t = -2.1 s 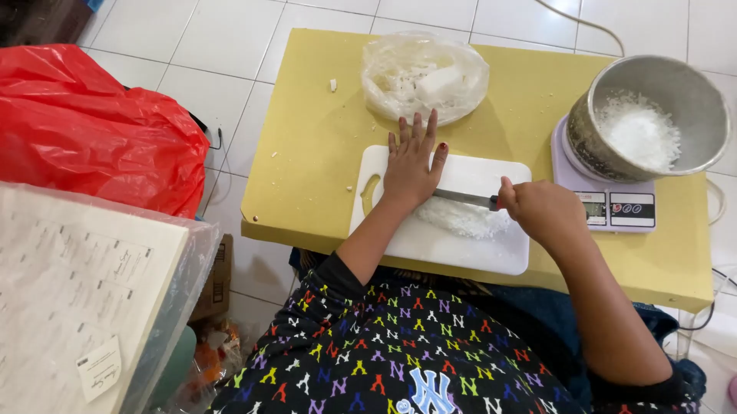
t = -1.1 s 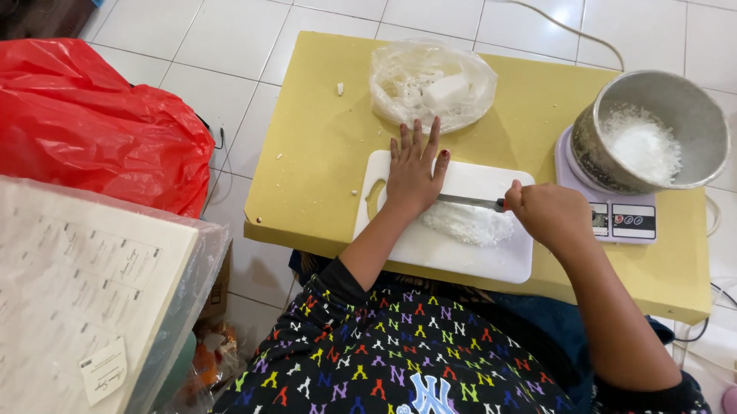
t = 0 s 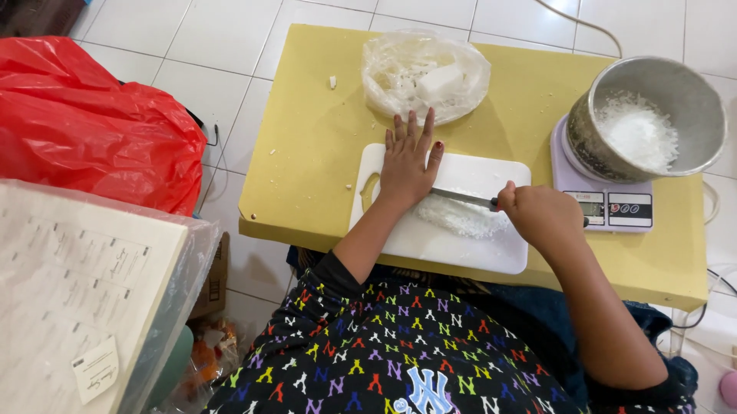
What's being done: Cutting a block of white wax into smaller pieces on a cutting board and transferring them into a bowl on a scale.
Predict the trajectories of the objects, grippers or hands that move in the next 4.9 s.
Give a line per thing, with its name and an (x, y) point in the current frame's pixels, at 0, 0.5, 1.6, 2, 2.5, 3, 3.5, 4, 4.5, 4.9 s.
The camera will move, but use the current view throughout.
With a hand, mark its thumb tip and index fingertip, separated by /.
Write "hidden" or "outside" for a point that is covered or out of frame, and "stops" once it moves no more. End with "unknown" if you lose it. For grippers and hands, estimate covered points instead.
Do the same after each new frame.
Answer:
kitchen knife with red and black handle: (484, 204) (482, 208) (493, 214) (486, 220) (486, 211) (485, 209) (485, 210) (486, 214) (485, 250) (486, 218)
left hand: (443, 145)/(432, 110) (440, 147)/(431, 112) (413, 160)/(414, 106) (416, 175)/(421, 120) (449, 171)/(459, 128) (451, 172)/(460, 132) (451, 175)/(459, 129) (441, 183)/(457, 129) (361, 135)/(362, 99) (369, 126)/(362, 104)
right hand: (505, 191)/(515, 217) (508, 197)/(513, 222) (524, 215)/(530, 242) (514, 214)/(521, 239) (512, 200)/(517, 227) (514, 198)/(521, 224) (512, 199)/(517, 224) (516, 205)/(518, 233) (516, 238)/(526, 267) (521, 212)/(527, 241)

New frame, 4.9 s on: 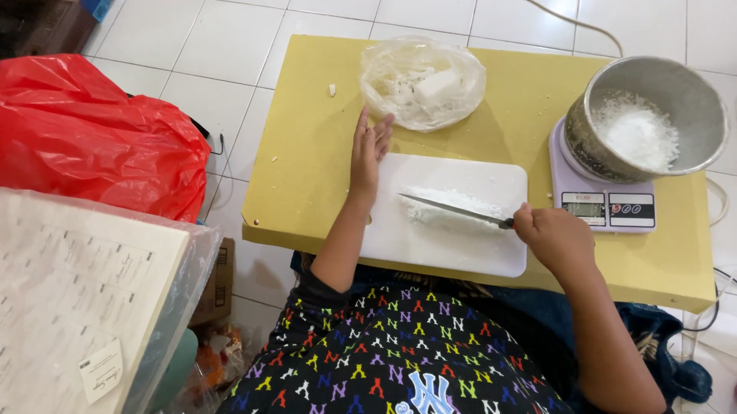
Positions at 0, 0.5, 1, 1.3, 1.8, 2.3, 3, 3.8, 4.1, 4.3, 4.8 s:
kitchen knife with red and black handle: (488, 219) (499, 212) (505, 207) (509, 210) (517, 212) (566, 210) (648, 223) (684, 196) (688, 185) (624, 201) (682, 196)
white plastic cutting board: (440, 214) (440, 214) (440, 213) (446, 206) (443, 199) (461, 165) (528, 115) (550, 106) (553, 105) stops
pile of chopped white wax: (455, 210) (455, 210) (455, 210) (464, 207) (462, 198) (485, 157) (577, 90) (621, 70) (625, 67) (639, 62) (640, 62)
left hand: (369, 129)/(362, 108) (363, 194)/(349, 178) (367, 190)/(352, 181) (372, 180)/(361, 160) (359, 171)/(359, 156) (356, 149)/(355, 134) (416, 91)/(406, 72) (448, 70)/(438, 44) (451, 68)/(437, 43) (453, 66)/(439, 41) (455, 68)/(443, 40)
right hand: (523, 212)/(531, 241) (530, 209)/(522, 256) (535, 212)/(522, 252) (533, 212)/(520, 249) (541, 231)/(531, 236) (581, 256)/(583, 245) (674, 265)/(666, 269) (717, 226)/(724, 232) (720, 216)/(712, 228) (662, 226)/(660, 238) (718, 224)/(716, 234)

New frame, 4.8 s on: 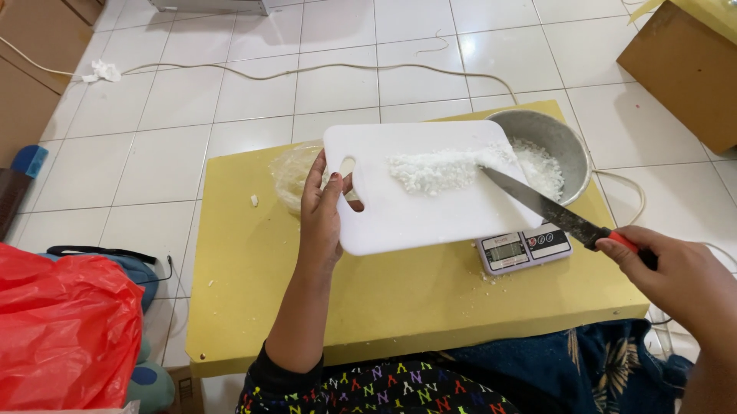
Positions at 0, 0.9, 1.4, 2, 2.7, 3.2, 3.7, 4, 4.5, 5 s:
kitchen knife with red and black handle: (571, 223) (551, 234) (588, 201) (469, 219) (540, 234) (552, 206) (460, 196) (499, 203) (541, 194) (478, 177)
pile of chopped white wax: (446, 170) (450, 167) (454, 167) (464, 164) (458, 159) (455, 156) (477, 154) (495, 153) (532, 171) (532, 171)
right hand: (604, 243)/(611, 248) (584, 253)/(593, 257) (630, 228)/(618, 248) (513, 247)/(486, 219) (590, 260)/(562, 246) (590, 244)/(573, 208) (496, 230)/(474, 194) (538, 239)/(514, 203) (570, 232)/(557, 194) (508, 208)/(489, 176)

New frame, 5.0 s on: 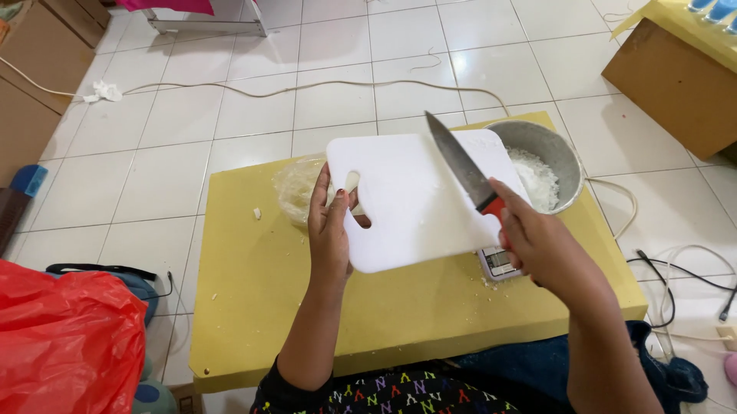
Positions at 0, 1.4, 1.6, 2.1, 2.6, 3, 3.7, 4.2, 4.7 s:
kitchen knife with red and black handle: (477, 186) (540, 211) (531, 216) (470, 258) (435, 278) (409, 275) (405, 261) (370, 251) (370, 251)
white plastic cutting board: (425, 199) (414, 195) (412, 196) (392, 260) (395, 279) stops
clear plastic bag of wax blocks: (306, 190) (306, 190) (306, 190) (306, 190) (306, 190) (306, 190) (306, 190) (320, 193) (322, 197)
left hand: (344, 193)/(328, 164) (327, 195)/(311, 166) (323, 195)/(307, 166) (297, 264)/(288, 237) (308, 280)/(301, 257) (310, 283)/(301, 260) (299, 252)/(308, 249) (327, 223)/(324, 206) (318, 199)/(315, 201)
right hand: (507, 215)/(487, 185) (579, 237)/(571, 204) (573, 239)/(561, 207) (518, 286)/(510, 245) (487, 292)/(481, 259) (472, 291)/(468, 259) (463, 296)/(463, 260) (443, 274)/(443, 243) (367, 201)/(393, 172)

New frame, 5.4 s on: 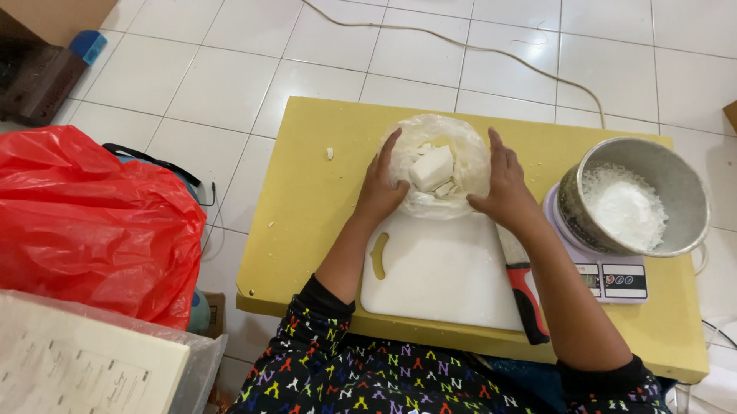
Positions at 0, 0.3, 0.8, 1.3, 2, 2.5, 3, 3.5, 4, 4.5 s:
kitchen knife with red and black handle: (514, 251) (514, 251) (514, 251) (514, 251) (514, 251) (514, 251) (518, 250) (535, 256) (550, 257) (563, 264)
clear plastic bag of wax blocks: (435, 167) (436, 167) (440, 173) (434, 174) (433, 176) (430, 170) (425, 169) (425, 169) (425, 169) (415, 151)
small white wax chunk: hidden hidden hidden (430, 200) (449, 240) (448, 275) (448, 275) (452, 275) stops
left hand: (401, 187)/(396, 133) (406, 189)/(413, 137) (423, 188)/(421, 180) (427, 200)/(411, 163) (394, 187)/(410, 159) (444, 231)/(459, 216) (436, 256)/(455, 242) (456, 290)/(458, 262) (473, 234)/(481, 214) (494, 130)/(482, 113)
right hand: (471, 201)/(491, 130) (454, 193)/(443, 171) (454, 204)/(455, 186) (433, 210)/(431, 193) (448, 251)/(445, 230) (473, 281)/(473, 248) (512, 306)/(529, 275) (531, 307)/(540, 269) (533, 303)/(544, 269) (535, 302)/(545, 270)

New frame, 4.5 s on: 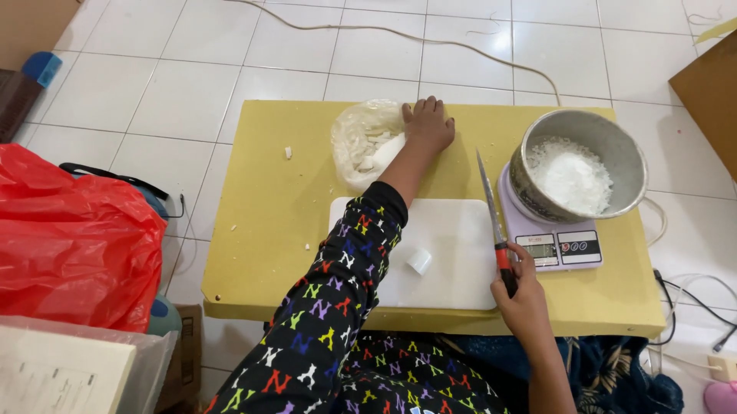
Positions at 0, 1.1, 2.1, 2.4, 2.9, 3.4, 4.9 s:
kitchen knife with red and black handle: (497, 230) (480, 237) (433, 286) (417, 294) (414, 286) (411, 280) (412, 302)
small white wax chunk: (419, 261) (419, 261) (402, 275) (410, 281) (410, 281) (410, 281) hidden
left hand: (450, 117)/(439, 102) (432, 230)/(453, 221) (406, 267)/(411, 259) (434, 218)/(419, 187) (431, 222)/(416, 192) (428, 218)/(413, 188) (420, 226)/(408, 186)
right hand: (498, 277)/(506, 246) (493, 276)/(501, 252) (466, 273)/(481, 269) (445, 255)/(470, 274) (441, 249)/(456, 261) (440, 245)/(453, 258) (438, 253)/(458, 269)

